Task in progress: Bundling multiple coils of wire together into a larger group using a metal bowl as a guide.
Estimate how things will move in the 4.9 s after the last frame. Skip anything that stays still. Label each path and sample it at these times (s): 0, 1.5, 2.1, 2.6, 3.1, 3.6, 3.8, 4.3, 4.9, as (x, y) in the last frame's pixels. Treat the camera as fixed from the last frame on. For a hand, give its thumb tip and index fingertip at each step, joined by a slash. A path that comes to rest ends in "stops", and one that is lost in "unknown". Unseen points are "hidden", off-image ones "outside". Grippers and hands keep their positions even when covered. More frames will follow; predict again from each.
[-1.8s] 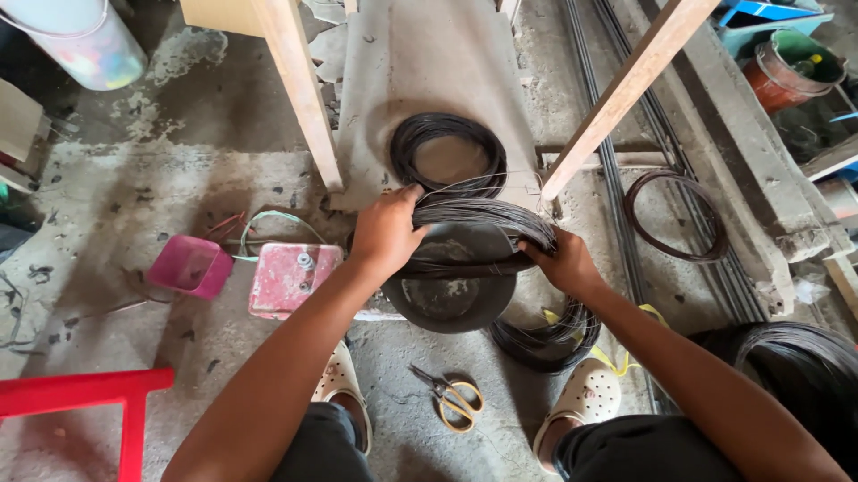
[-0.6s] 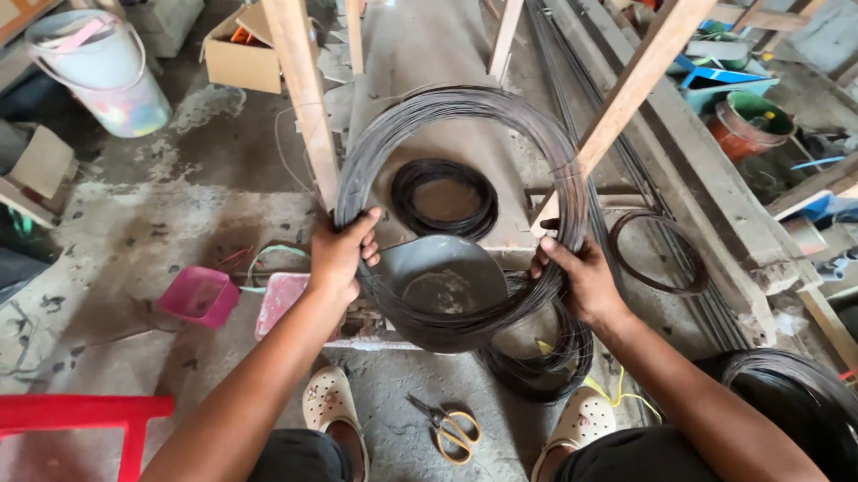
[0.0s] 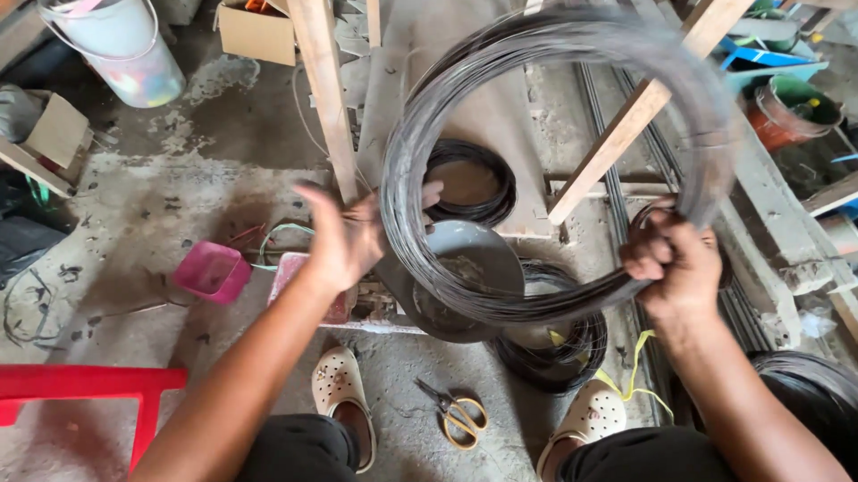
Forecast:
large coil of dark wire: (554, 167) (503, 262) (496, 256) (497, 216) (471, 262) (458, 276) (457, 276) (457, 284) (454, 283)
left hand: (330, 176)/(420, 176) (435, 234)/(402, 261) (420, 229)/(391, 255) (396, 213)/(368, 249) (401, 239)/(389, 259) (403, 261)/(380, 273) (396, 252)/(378, 266) (393, 279)/(374, 276) (390, 281)/(370, 269)
right hand: (653, 219)/(658, 223) (582, 250)/(585, 264) (588, 247)/(585, 256) (601, 232)/(595, 243) (539, 251)/(549, 263) (522, 262)/(532, 259) (520, 262)/(531, 260) (519, 266)/(531, 261) (520, 272)/(531, 265)

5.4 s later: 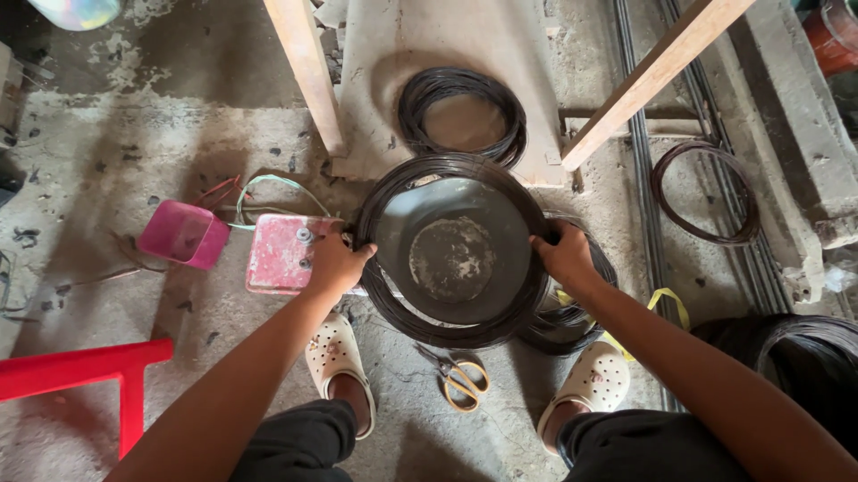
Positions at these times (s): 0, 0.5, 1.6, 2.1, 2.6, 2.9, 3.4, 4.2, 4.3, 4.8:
left hand: (380, 249)/(354, 232) (377, 249)/(355, 235) (384, 253)/(358, 240) (376, 245)/(341, 230) (364, 258)/(339, 254) (366, 260)/(341, 256) (370, 259)/(341, 253) (373, 263)/(341, 252) (372, 264)/(340, 252) (370, 267)/(340, 263)
right hand: (530, 239)/(541, 228) (530, 240)/(538, 230) (528, 249)/(545, 228) (529, 245)/(558, 220) (534, 256)/(557, 225) (531, 263)/(552, 229) (530, 265)/(553, 231) stops

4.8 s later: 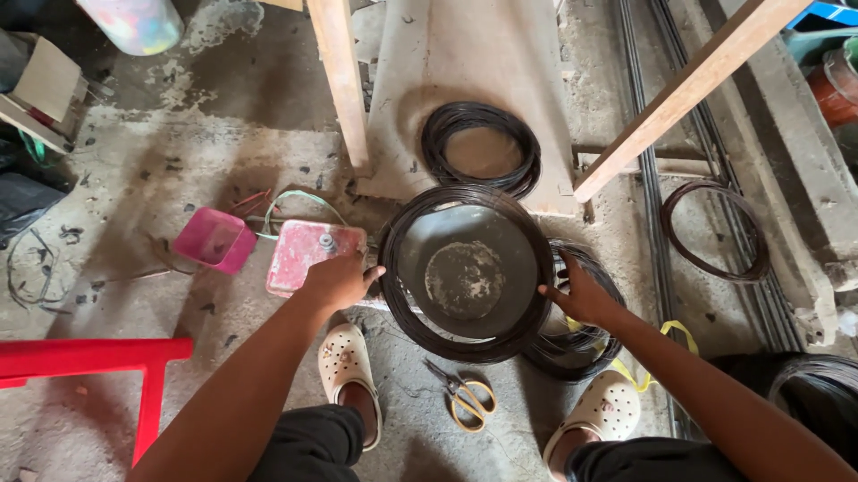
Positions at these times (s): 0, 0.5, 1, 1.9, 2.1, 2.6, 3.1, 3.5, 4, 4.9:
left hand: (389, 272)/(360, 269) (387, 272)/(358, 271) (388, 273)/(359, 269) (383, 262)/(356, 249) (381, 262)/(357, 253) (384, 267)/(356, 258) (388, 256)/(358, 255) (388, 261)/(360, 263) (395, 284)/(358, 266) (386, 259)/(361, 244)
right hand: (536, 285)/(561, 250) (537, 288)/(563, 250) (535, 288)/(562, 250) (538, 284)/(561, 249) (540, 278)/(560, 249) (553, 275)/(560, 250) (550, 281)/(559, 252) (544, 283)/(562, 251) stops

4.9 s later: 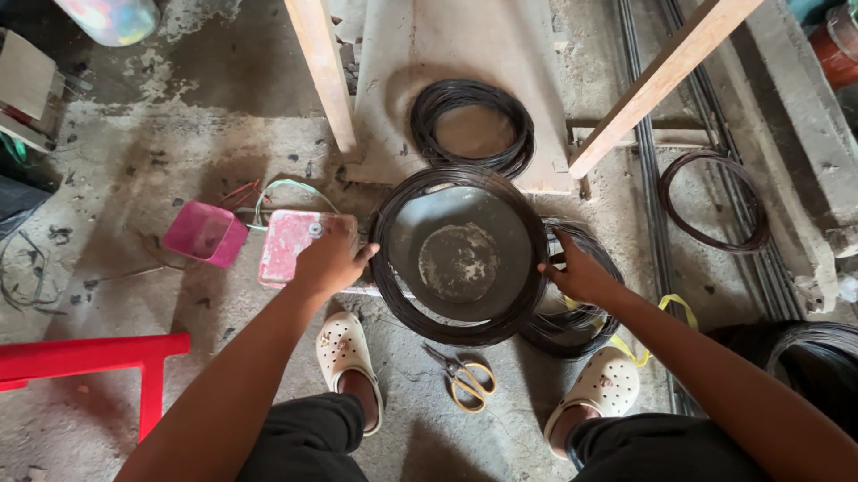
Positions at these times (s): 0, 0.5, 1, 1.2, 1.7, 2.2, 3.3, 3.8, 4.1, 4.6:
left hand: (374, 247)/(349, 233) (388, 277)/(391, 266) (401, 280)/(404, 263) (406, 279)/(407, 263) (373, 216)/(345, 217) (400, 261)/(365, 253) (374, 221)/(336, 216) (386, 238)/(346, 226) (379, 247)/(351, 223) (385, 240)/(349, 228)

